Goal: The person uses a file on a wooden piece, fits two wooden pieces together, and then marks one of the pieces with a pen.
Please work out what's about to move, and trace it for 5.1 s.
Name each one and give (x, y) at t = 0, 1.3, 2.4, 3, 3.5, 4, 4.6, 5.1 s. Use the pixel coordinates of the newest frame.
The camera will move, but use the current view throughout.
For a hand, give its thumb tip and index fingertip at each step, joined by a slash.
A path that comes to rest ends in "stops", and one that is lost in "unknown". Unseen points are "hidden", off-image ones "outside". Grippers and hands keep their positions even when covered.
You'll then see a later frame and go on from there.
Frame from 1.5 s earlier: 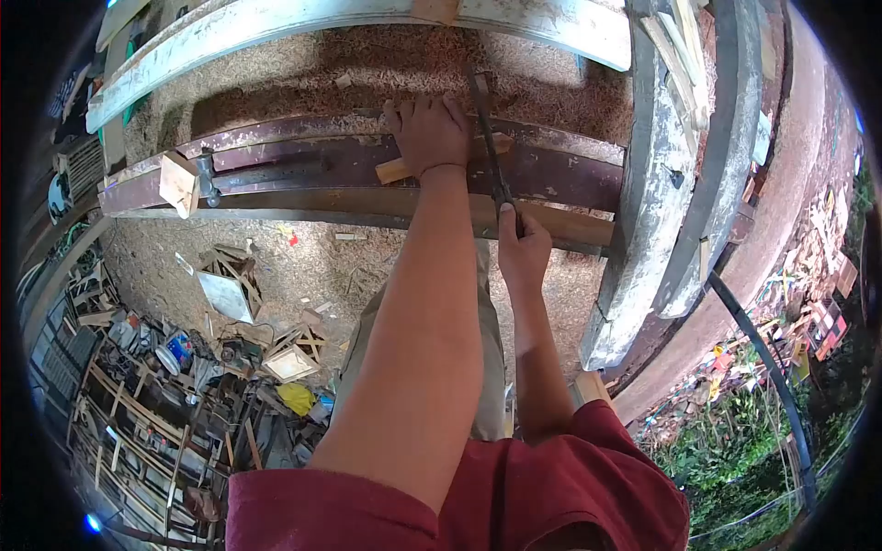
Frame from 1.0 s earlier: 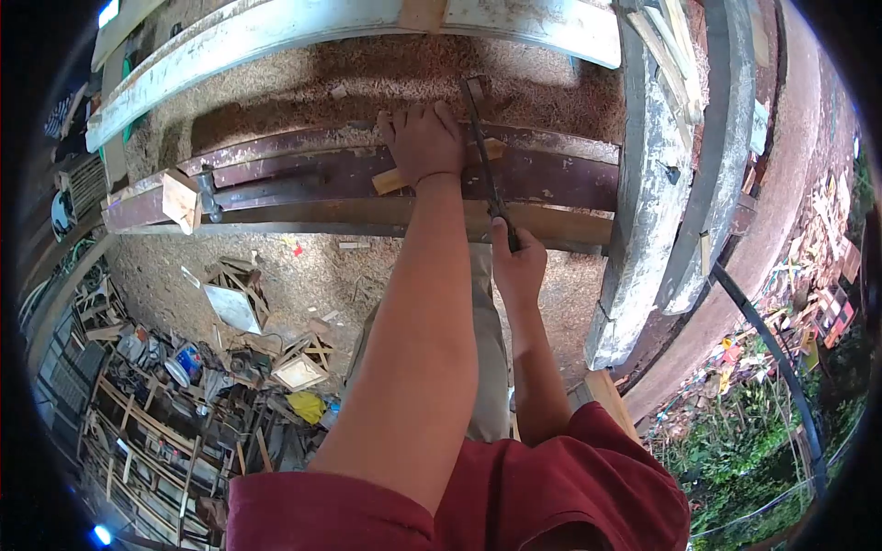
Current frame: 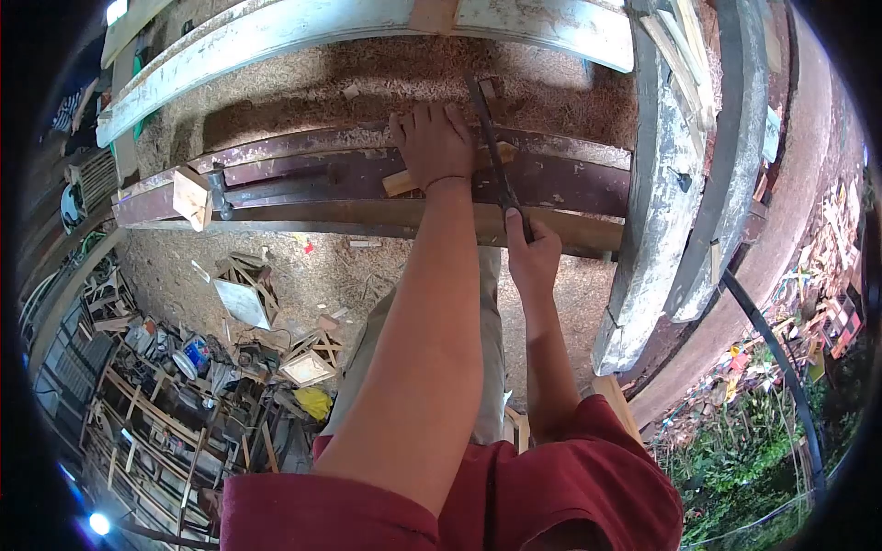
dark hand saw: (496, 163) (507, 226) (494, 150) (502, 213) (502, 166) (495, 155) (513, 222) (495, 156)
right hand: (511, 210)/(513, 239) (511, 270)/(513, 292) (508, 204)/(509, 228) (506, 249)/(507, 272) (513, 222)/(517, 249) (506, 205)/(510, 234) (516, 280)/(517, 304) (510, 208)/(512, 234)

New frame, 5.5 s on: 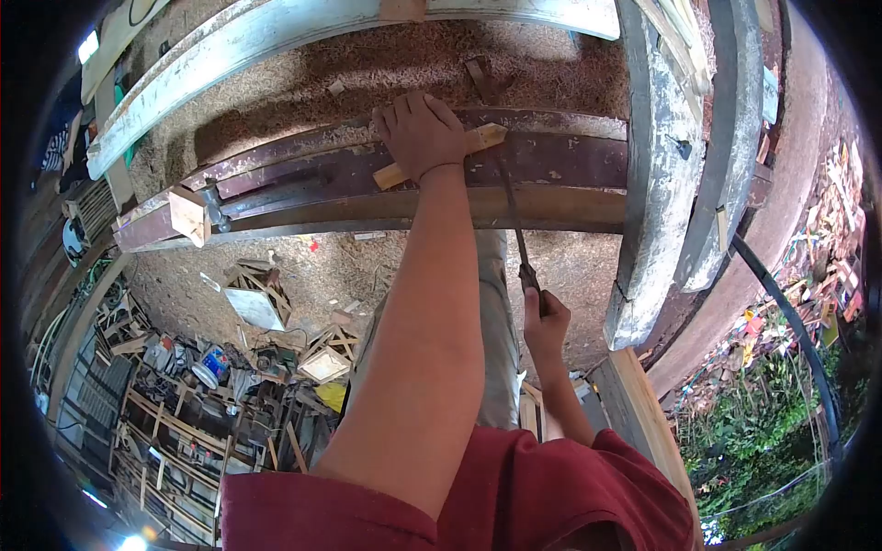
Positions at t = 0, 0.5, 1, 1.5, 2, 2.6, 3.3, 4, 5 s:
dark hand saw: (518, 234) (483, 132) (485, 140) (501, 204) (491, 145) (481, 134) (483, 141) (495, 148) (502, 149)
right hand: (527, 286)/(528, 309) (501, 179)/(505, 205) (495, 174)/(503, 196) (508, 248)/(514, 269) (506, 201)/(515, 229) (499, 183)/(507, 210) (497, 183)/(506, 204) (508, 196)/(515, 223) (514, 204)/(520, 231)

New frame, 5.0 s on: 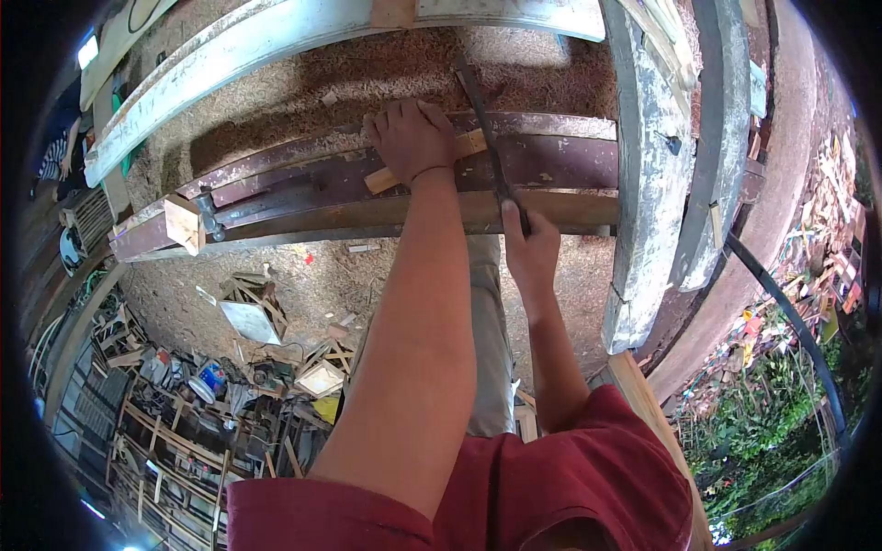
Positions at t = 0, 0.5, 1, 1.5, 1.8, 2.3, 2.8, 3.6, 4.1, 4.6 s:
dark hand saw: (492, 152) (474, 129) (474, 142) (502, 222) (475, 147) (475, 135) (507, 242) (474, 139) (477, 145) (493, 239)
right hand: (505, 205)/(512, 233) (492, 175)/(496, 201) (484, 182)/(491, 206) (506, 278)/(503, 293) (489, 197)/(490, 226) (487, 186)/(489, 216) (508, 301)/(507, 319) (486, 192)/(489, 223) (490, 193)/(491, 220) (499, 294)/(502, 309)

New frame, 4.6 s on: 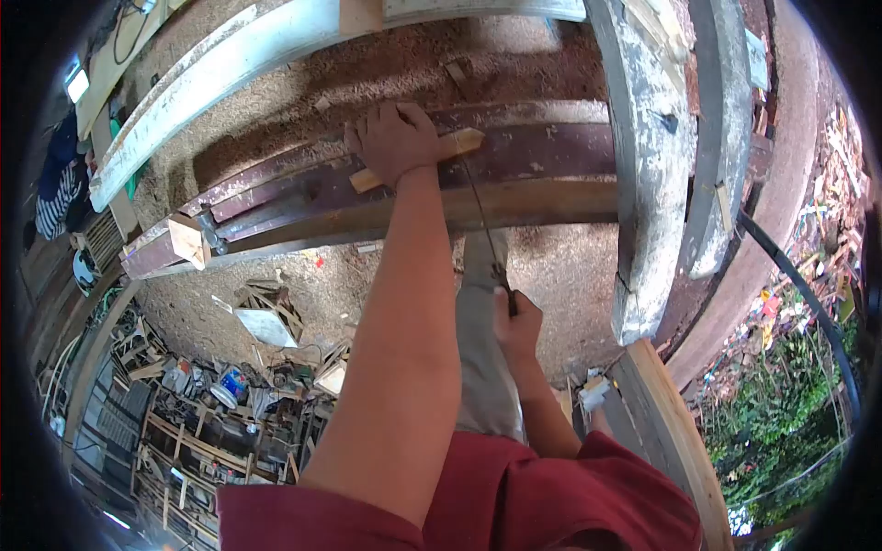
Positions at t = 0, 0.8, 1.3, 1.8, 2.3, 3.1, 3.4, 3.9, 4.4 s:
dark hand saw: (488, 234) (459, 145) (526, 243) (459, 140) (498, 223) (460, 138) (455, 135) (464, 150) (510, 238)
right hand: (497, 291)/(501, 305) (476, 196)/(486, 227) (527, 312)/(527, 329) (473, 189)/(479, 218) (502, 286)/(502, 303) (477, 188)/(485, 218) (472, 188)/(481, 219) (473, 186)/(483, 217) (510, 295)/(505, 304)

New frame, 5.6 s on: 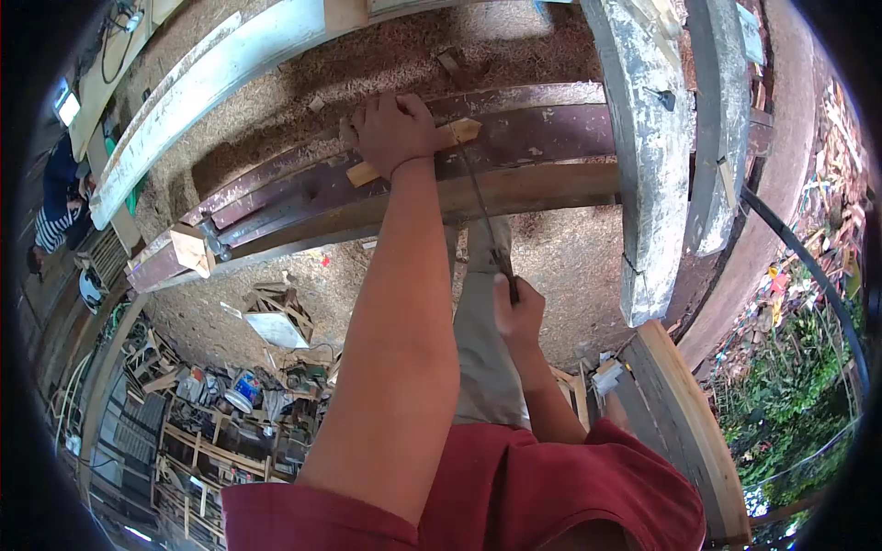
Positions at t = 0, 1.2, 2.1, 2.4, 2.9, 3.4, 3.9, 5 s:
dark hand saw: (487, 223) (459, 142) (455, 131) (457, 129) (457, 134) (518, 236) (544, 170) (488, 35)
light wooden stick: (413, 152) (413, 152) (412, 150) (413, 151) (413, 150) (411, 151) (400, 162) (420, 518)
left hand: (402, 94)/(395, 97) (401, 94)/(393, 100) (399, 96)/(394, 103) (400, 96)/(393, 102) (396, 94)/(392, 101) (397, 94)/(390, 102) (420, 150)/(405, 135) (409, 518)/(407, 499)
right hand: (499, 272)/(501, 286) (470, 173)/(478, 195) (477, 183)/(487, 209) (477, 184)/(483, 209) (475, 182)/(481, 207) (522, 292)/(521, 308) (531, 253)/(529, 261) (461, 545)/(434, 518)

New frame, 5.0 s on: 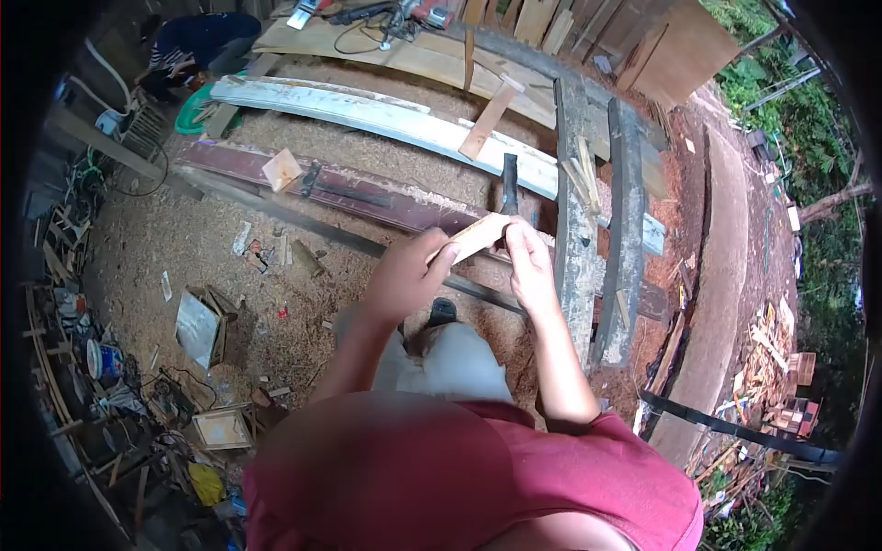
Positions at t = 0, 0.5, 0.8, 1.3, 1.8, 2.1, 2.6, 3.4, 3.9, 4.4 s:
light wooden stick: (471, 240) (308, 364) (249, 417) (260, 417) (263, 387) (284, 377) (284, 421) (199, 400) (194, 434) (193, 399)
small wooden offcut: hidden hidden hidden hidden hidden hidden hidden (236, 434) (213, 448) (233, 433)
left hand: (454, 251)/(448, 256) (302, 379)/(292, 380) (246, 425)/(239, 420) (251, 425)/(243, 415) (259, 395)/(254, 384) (274, 385)/(269, 377) (273, 419)/(262, 409) (197, 412)/(202, 398) (191, 446)/(198, 425) (194, 408)/(204, 398)
right hand: (510, 227)/(489, 228) (340, 342)/(317, 344) (265, 406)/(258, 410) (266, 426)/(272, 399) (267, 401)/(274, 379) (289, 389)/(302, 373) (302, 444)/(303, 422) (236, 441)/(236, 429) (222, 457)/(213, 447) (231, 437)/(231, 424)

